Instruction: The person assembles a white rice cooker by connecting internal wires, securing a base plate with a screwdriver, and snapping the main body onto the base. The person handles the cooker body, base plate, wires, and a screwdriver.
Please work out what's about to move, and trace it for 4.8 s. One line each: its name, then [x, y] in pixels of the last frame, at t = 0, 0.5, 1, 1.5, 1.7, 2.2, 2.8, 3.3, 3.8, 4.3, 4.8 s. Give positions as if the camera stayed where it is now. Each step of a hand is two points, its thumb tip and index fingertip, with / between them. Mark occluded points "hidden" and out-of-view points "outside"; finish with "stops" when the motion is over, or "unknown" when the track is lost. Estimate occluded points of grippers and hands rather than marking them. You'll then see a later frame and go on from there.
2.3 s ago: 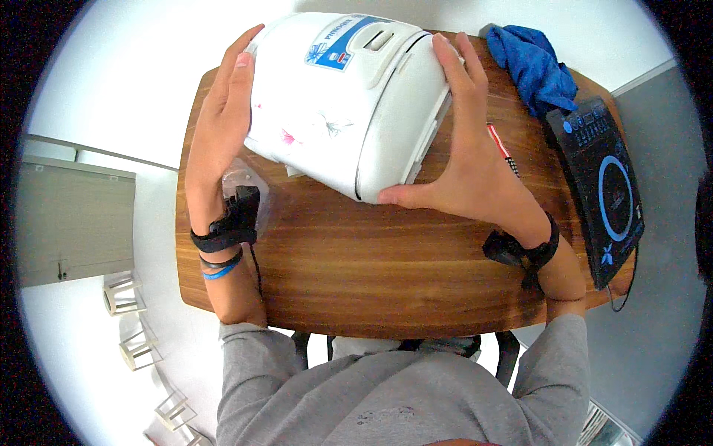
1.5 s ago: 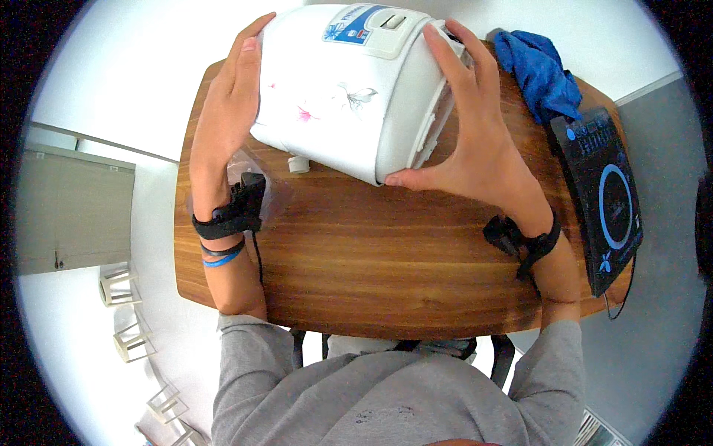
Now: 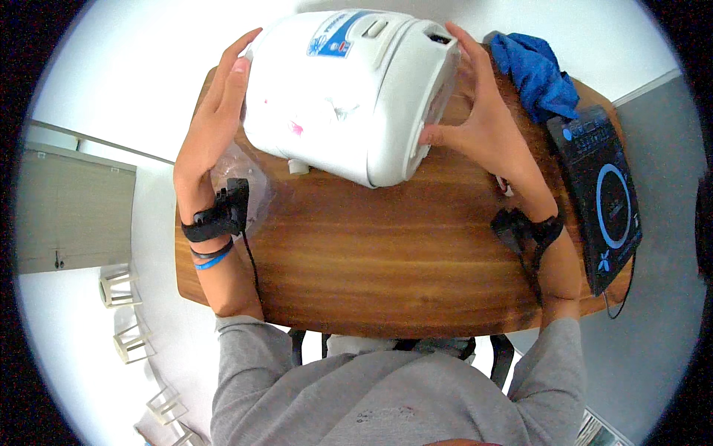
white rice cooker: [348, 95] [346, 95] [341, 99] [338, 96] [327, 94] [330, 92] [393, 86] [398, 90] [393, 88] [393, 87] [401, 81]
left hand: [238, 58]/[261, 34] [239, 69]/[250, 43] [237, 72]/[240, 55] [354, 153]/[315, 40] [337, 155]/[299, 41] [331, 158]/[302, 42] [366, 167]/[311, 30] [377, 179]/[326, 39] [388, 159]/[324, 30] [360, 173]/[328, 32] [375, 117]/[336, 25]
right hand: [412, 147]/[449, 27] [399, 150]/[435, 39] [401, 145]/[428, 46] [382, 152]/[404, 49] [372, 152]/[383, 44] [390, 141]/[391, 41] [445, 132]/[454, 22] [469, 107]/[461, 38] [437, 157]/[459, 34] [434, 145]/[464, 30] [438, 141]/[480, 34]

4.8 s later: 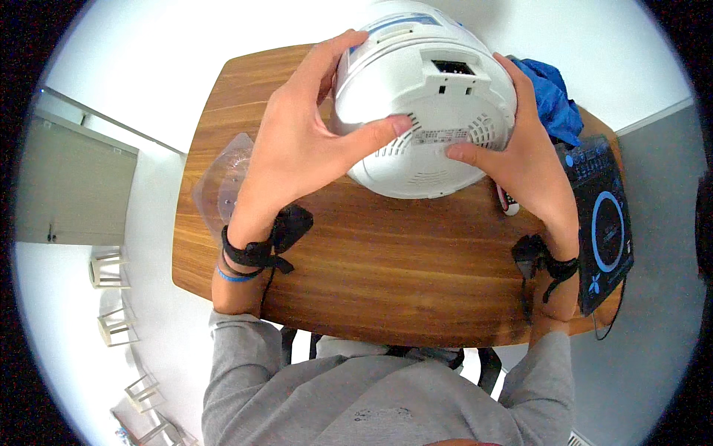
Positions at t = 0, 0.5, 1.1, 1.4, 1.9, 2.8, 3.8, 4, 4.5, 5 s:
white rice cooker: [421, 95] [405, 85] [409, 90] [410, 90] [415, 89] [408, 86] [425, 87] [430, 89] [429, 90] [423, 89]
left hand: [395, 125]/[369, 36] [388, 131]/[382, 47] [397, 145]/[382, 45] [396, 144]/[402, 55] [404, 138]/[413, 58] [367, 147]/[381, 47] [399, 146]/[434, 73] [402, 143]/[437, 72] [399, 138]/[407, 42] [373, 138]/[367, 45]
right hand: [448, 154]/[495, 59] [435, 156]/[477, 110] [432, 153]/[470, 62] [424, 148]/[439, 47] [430, 134]/[446, 48] [442, 141]/[475, 50] [444, 152]/[478, 50] [448, 144]/[480, 50] [455, 149]/[487, 53] [457, 149]/[484, 56]

